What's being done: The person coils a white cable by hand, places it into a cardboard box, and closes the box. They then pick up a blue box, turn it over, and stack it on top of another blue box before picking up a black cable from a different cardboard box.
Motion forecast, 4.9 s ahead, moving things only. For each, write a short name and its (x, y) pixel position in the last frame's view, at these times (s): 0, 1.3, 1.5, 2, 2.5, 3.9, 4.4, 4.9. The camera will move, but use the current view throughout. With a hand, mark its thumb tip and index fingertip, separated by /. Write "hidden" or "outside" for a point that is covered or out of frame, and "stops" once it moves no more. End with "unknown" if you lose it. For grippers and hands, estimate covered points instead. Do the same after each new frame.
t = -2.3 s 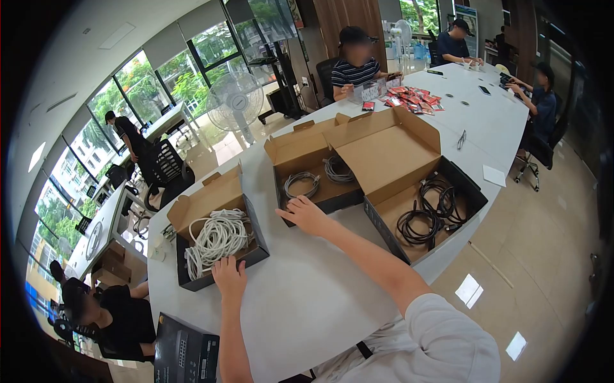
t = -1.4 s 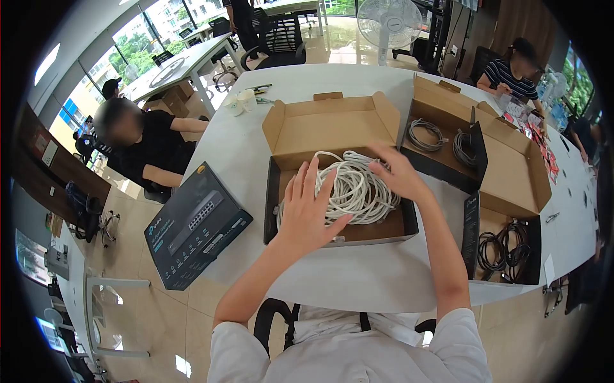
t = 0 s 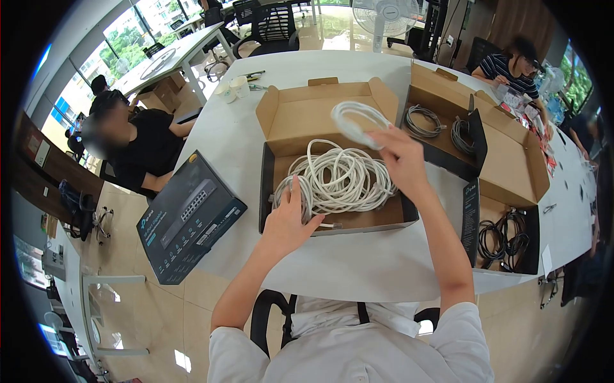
blue TP-Link cardboard box for white cables: (336, 177) (336, 177) (336, 177) (336, 177) (336, 177) (336, 177) (336, 177) (334, 159)
small white cable coil: (361, 124) (339, 166) (337, 165) hidden hidden hidden hidden hidden
white cable coil: (292, 196) (270, 195) (267, 163) (339, 161) (333, 165) stops
left hand: (320, 217)/(291, 177) (269, 198)/(257, 166) (274, 176)/(249, 132) (349, 189)/(357, 170) (324, 166)/(306, 138) (292, 195)/(293, 170) (259, 124)/(241, 114) (239, 125)/(241, 122)
right hand: (384, 146)/(370, 133) (359, 195)/(343, 184) (358, 195)/(342, 184) (384, 210)/(371, 194) (391, 140)/(391, 133) (362, 160)/(382, 151) (400, 107)/(411, 99) (406, 101)/(397, 101)

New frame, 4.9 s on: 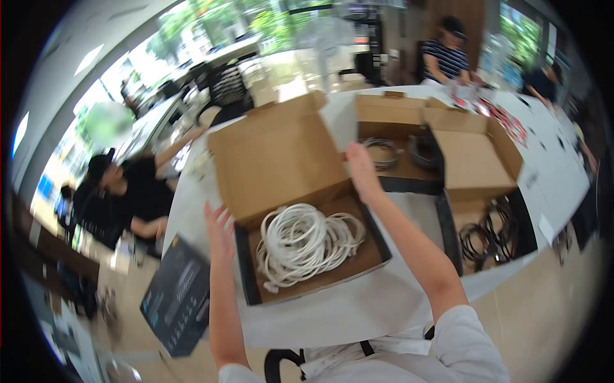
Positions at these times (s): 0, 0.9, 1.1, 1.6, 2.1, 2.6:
blue TP-Link cardboard box for white cables: (299, 220) (311, 251) (315, 251) (312, 244) (322, 243) (310, 248)
left hand: (205, 210)/(208, 204) (214, 262)/(232, 251) (215, 269)/(232, 258) (212, 283)/(231, 269) (219, 297)/(227, 266) (238, 296)/(214, 279)
right hand: (349, 147)/(343, 148) (371, 203)/(364, 201) (384, 218)/(372, 215) (399, 221)/(375, 215) (408, 236)/(387, 209) (391, 244)/(383, 222)

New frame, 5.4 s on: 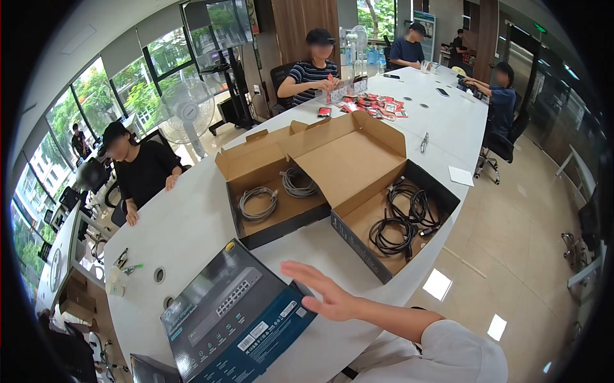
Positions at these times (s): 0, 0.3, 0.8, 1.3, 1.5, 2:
blue TP-Link cardboard box for white cables: (235, 316) (235, 318) (229, 318) (209, 302) (199, 317) (209, 305)
left hand: (215, 382)/outside outside (239, 378)/outside (230, 365)/(212, 357) (227, 368)/(209, 363) (219, 352)/(199, 343)
right hand: (300, 299)/(284, 271) (296, 330)/(277, 287) (292, 332)/(272, 289) (211, 272)/(208, 233) (195, 261)/(197, 225) (199, 263)/(202, 222)

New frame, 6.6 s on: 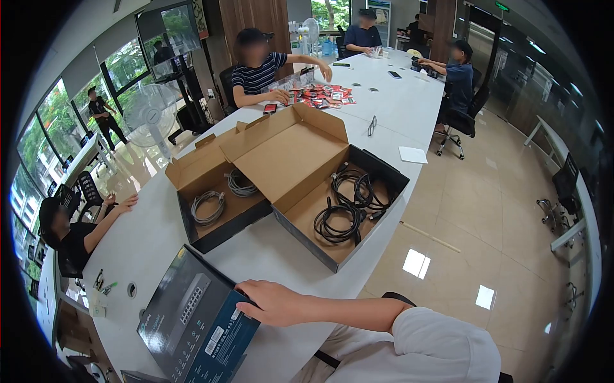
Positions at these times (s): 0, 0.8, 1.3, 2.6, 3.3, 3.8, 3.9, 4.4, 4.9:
blue TP-Link cardboard box for white cables: hidden (205, 322) (207, 318) (205, 325) (210, 342) (215, 323) (216, 319) (215, 291) (206, 294)

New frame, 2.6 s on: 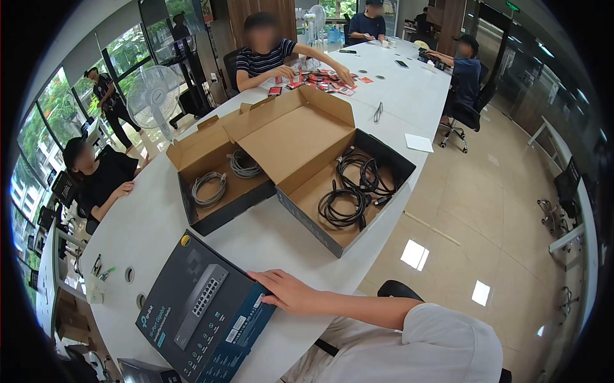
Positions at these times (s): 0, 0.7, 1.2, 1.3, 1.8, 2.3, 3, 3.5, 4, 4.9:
blue TP-Link cardboard box for white cables: (204, 311) (213, 326) (213, 305) (213, 300) (211, 272) stops
left hand: outside/(194, 380) outside unknown

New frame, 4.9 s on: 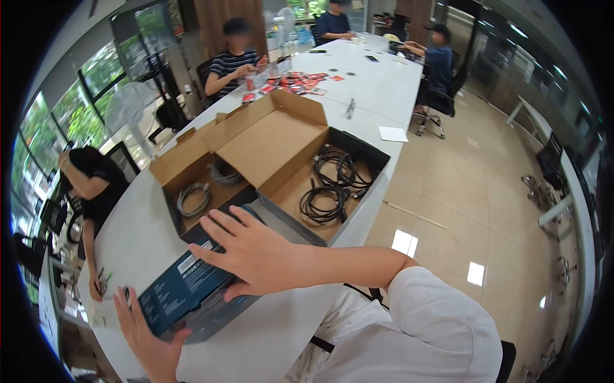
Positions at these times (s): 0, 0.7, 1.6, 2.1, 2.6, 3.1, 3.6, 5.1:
blue TP-Link cardboard box for white cables: (206, 282) (233, 338) outside stops
cardboard box with grey cables: (201, 187) (201, 187) (201, 187) (201, 187) (201, 187) (203, 188) (196, 227) (204, 288)
left hand: (186, 324)/(134, 292) outside outside outside outside (186, 322)/(173, 310) (173, 282)/(160, 282) (159, 326)/(142, 318)
right hand: (231, 295)/(196, 246) (297, 324)/(253, 343) outside outside (184, 293)/(160, 291) (213, 229)/(209, 215) (224, 277)/(211, 270) (194, 223)/(192, 217)

